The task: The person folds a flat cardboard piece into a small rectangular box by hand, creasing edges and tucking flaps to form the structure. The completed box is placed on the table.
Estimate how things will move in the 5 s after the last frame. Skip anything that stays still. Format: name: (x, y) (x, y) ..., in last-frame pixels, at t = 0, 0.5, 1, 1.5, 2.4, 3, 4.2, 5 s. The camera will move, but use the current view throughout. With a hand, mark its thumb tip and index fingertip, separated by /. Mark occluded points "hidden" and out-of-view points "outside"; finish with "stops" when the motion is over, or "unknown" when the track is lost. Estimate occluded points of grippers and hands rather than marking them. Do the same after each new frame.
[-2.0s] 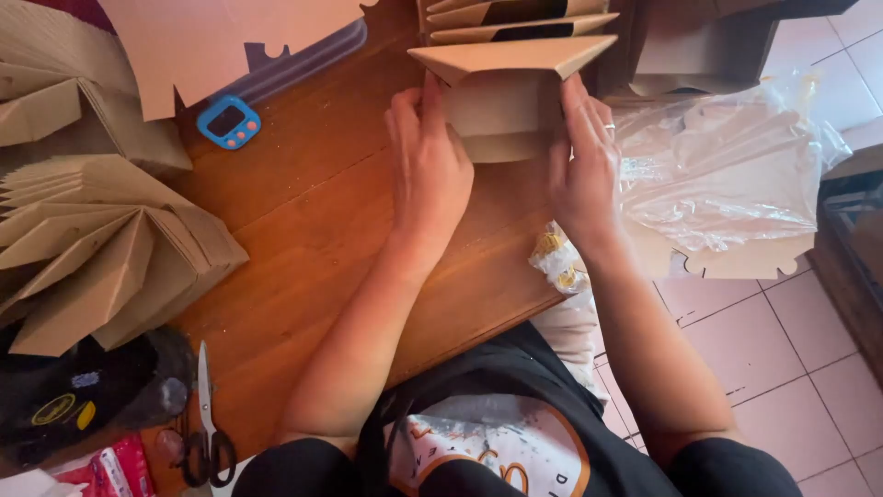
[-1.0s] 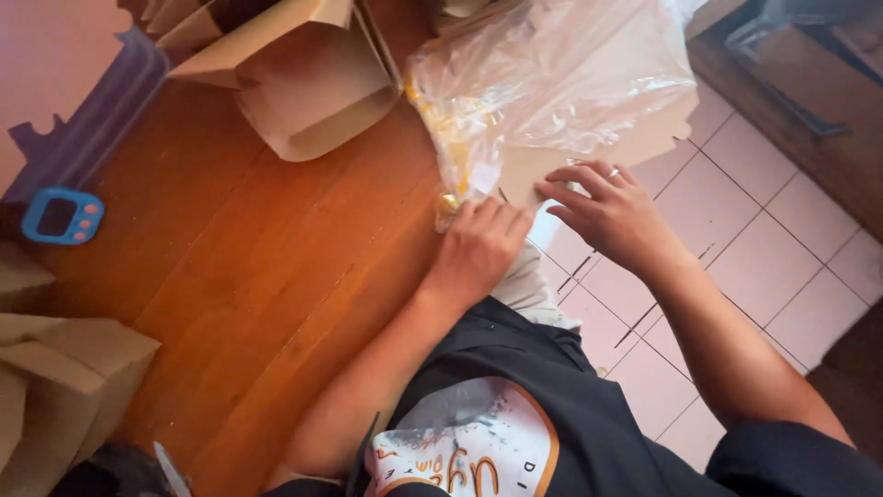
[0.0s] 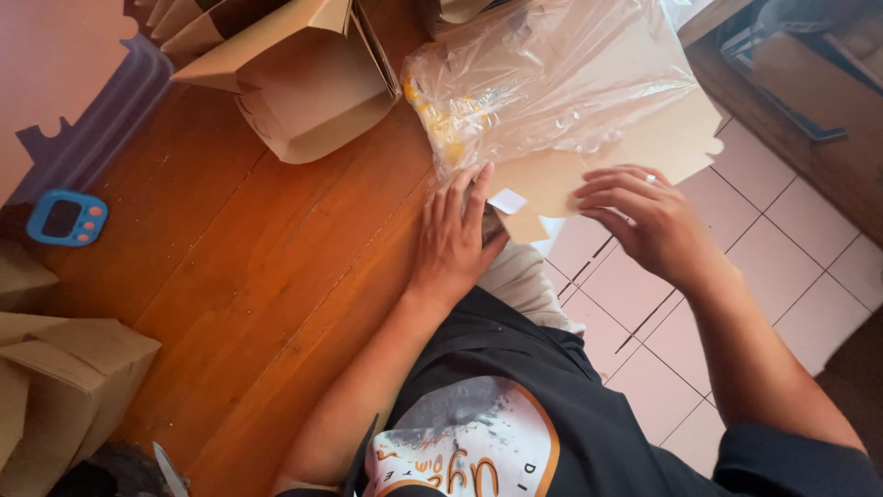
flat die-cut cardboard box blank: (600, 145) (659, 214) (422, 334) (265, 425) (271, 351) (270, 350) (259, 346) (265, 357)
left hand: (513, 230)/(492, 165) (498, 229)/(472, 171) (307, 295)/(352, 251) (266, 440)/(255, 404) (265, 416)/(246, 384) (353, 390)/(304, 364) (313, 383)/(276, 368) (296, 438)/(280, 425)
right hand: (579, 212)/(579, 207) (696, 255)/(675, 248) (399, 397)/(379, 382) outside (478, 207)/(477, 158) (394, 347)/(364, 332) (341, 358)/(315, 326) (354, 347)/(305, 294)

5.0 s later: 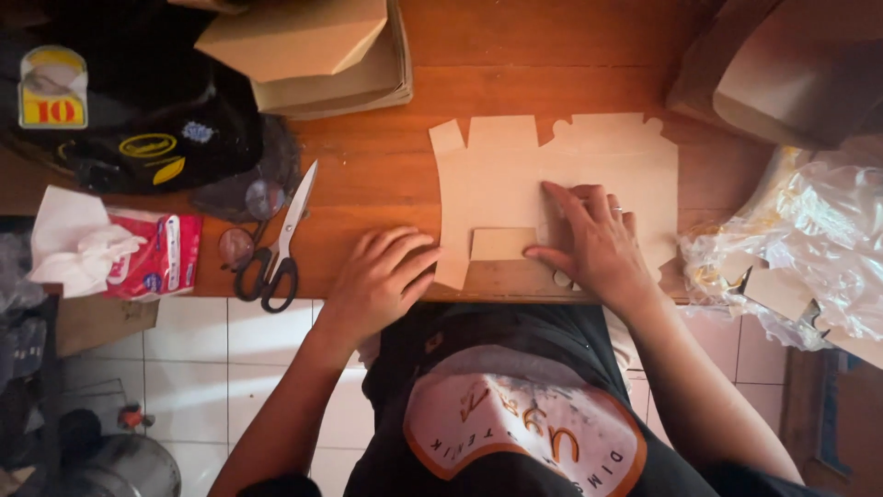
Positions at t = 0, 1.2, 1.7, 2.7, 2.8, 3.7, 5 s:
left hand: (436, 273)/(444, 252) (433, 246)/(413, 184) (478, 159)/(458, 100) (473, 192)/(462, 167) (481, 190)/(468, 162) (498, 168)/(483, 132) (497, 192)/(503, 161)
right hand: (533, 258)/(548, 185) (471, 256)/(441, 249) (469, 257)/(447, 250) (511, 213)/(499, 189) (531, 181)/(528, 138) (509, 159)/(515, 117) (512, 192)/(503, 152)

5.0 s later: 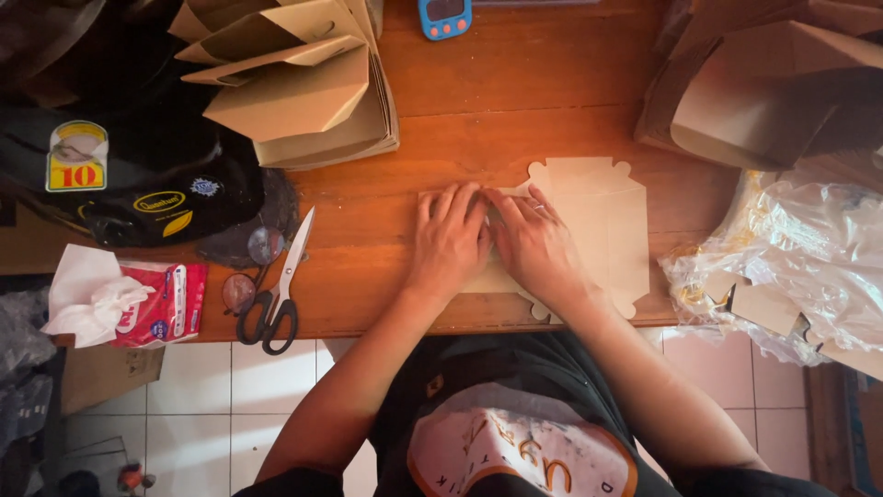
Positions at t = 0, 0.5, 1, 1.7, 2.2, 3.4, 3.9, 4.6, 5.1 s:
left hand: (483, 229)/(486, 200) (488, 227)/(497, 208) (487, 223)/(496, 208) (493, 227)/(496, 216) (511, 225)/(524, 198) (530, 334)/(538, 293) (525, 298)/(529, 288) (551, 317)/(545, 289) (540, 314)/(538, 286)
right hand: (498, 227)/(486, 192) (552, 209)/(551, 159) (538, 201)/(536, 180) (519, 228)/(526, 199) (555, 207)/(556, 194) (581, 201)/(582, 161) stops

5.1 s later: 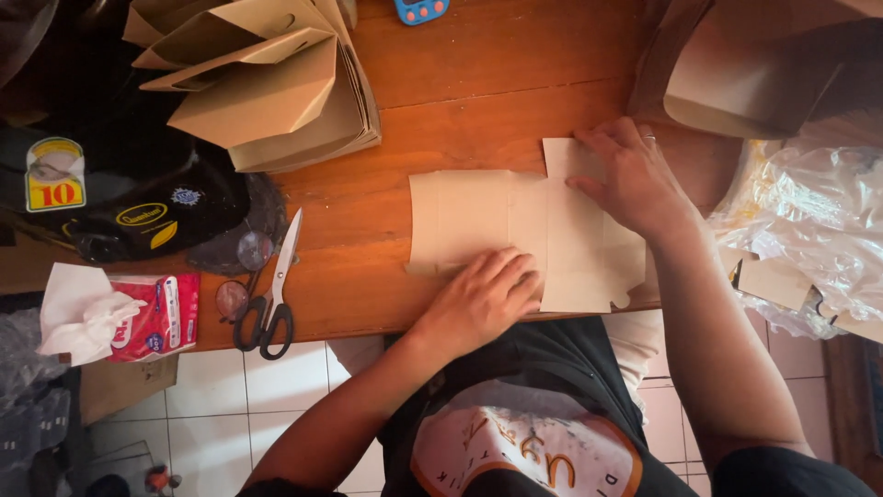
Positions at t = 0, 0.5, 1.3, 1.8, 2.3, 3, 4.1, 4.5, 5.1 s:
flat die-cut cardboard box blank: (527, 224) (526, 223) (526, 225) (530, 232) (526, 230) (502, 232) (496, 240) stops
left hand: (538, 304)/(536, 276) (530, 272)/(530, 252) (548, 262)/(559, 166) (556, 261)/(577, 177) (582, 260)/(578, 203) (568, 259)/(553, 209) (541, 297)/(555, 283) (536, 280)/(543, 243) (564, 322)/(560, 314)
right hand: (577, 185)/(581, 140) (576, 185)/(582, 142) (577, 185)/(591, 170) (572, 225)/(570, 186) (617, 184)/(616, 137) (592, 208)/(589, 206) (552, 316)/(548, 289) (561, 282)/(567, 250) (594, 292)/(609, 270)

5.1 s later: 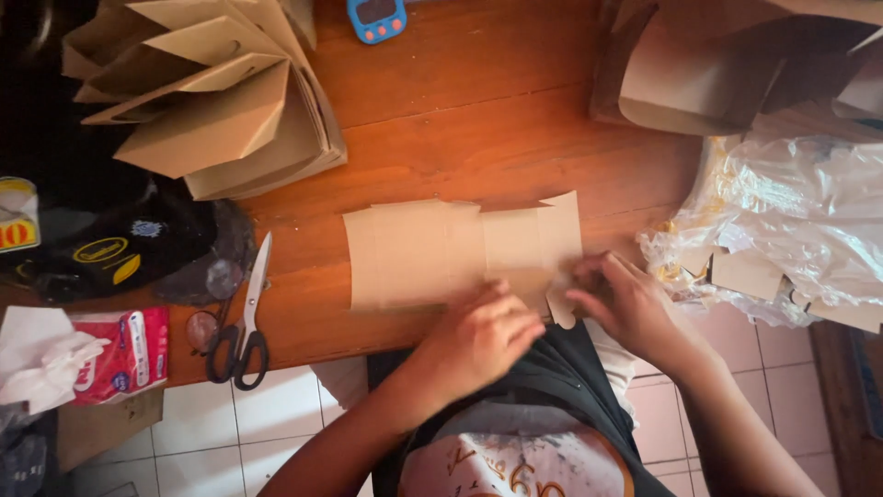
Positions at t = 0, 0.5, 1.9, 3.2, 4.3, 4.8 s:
flat die-cut cardboard box blank: (464, 255) (467, 255) (473, 218) (498, 241) (489, 259) (484, 260)
left hand: (539, 332)/(535, 324) (562, 410)/(571, 398) (443, 278)/(456, 260) (434, 256)/(443, 270) (425, 257)/(421, 239) (389, 203)/(425, 221)
right hand: (569, 298)/(582, 276) (535, 305)/(520, 297) (484, 382)/(512, 366) (568, 221)/(562, 224) (524, 215)/(547, 239) (528, 214)/(553, 179)

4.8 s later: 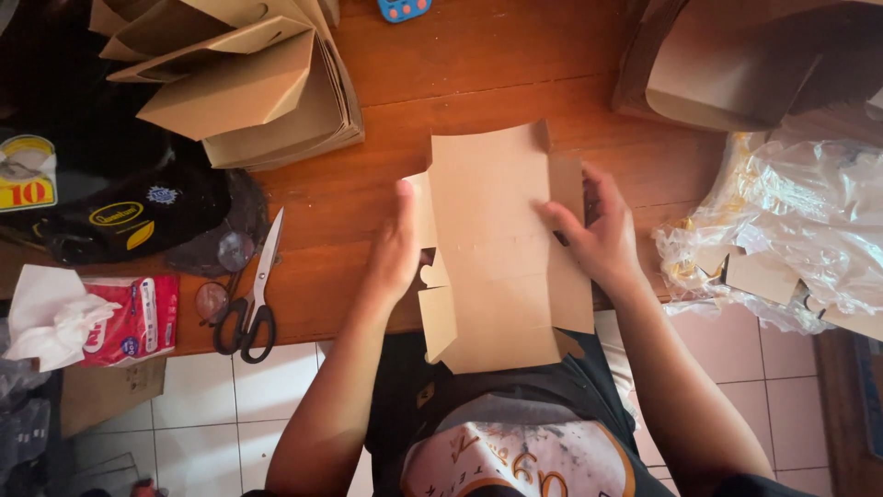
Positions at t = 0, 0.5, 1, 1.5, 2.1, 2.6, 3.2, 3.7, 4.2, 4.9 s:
flat die-cut cardboard box blank: (497, 248) (507, 214) (513, 200) (519, 199) (514, 199) (514, 191) (507, 187) (496, 170) (491, 170) (503, 174)
left hand: (406, 184)/(439, 207) (449, 244)/(448, 227) (478, 331)/(489, 295) (492, 295)/(503, 272) (505, 281)/(489, 267) (503, 254)/(495, 224) (474, 263)/(461, 243) (449, 253)/(459, 231) (463, 262)/(468, 221) (552, 227)/(542, 222)
right hand: (544, 205)/(571, 171) (580, 166)/(611, 128) (538, 327)/(533, 282) (545, 302)/(544, 289) (553, 269)/(553, 266) (542, 254)/(565, 207) (570, 263)/(573, 248) (586, 253)/(575, 245) (559, 233)/(575, 207) (545, 286)/(550, 252)

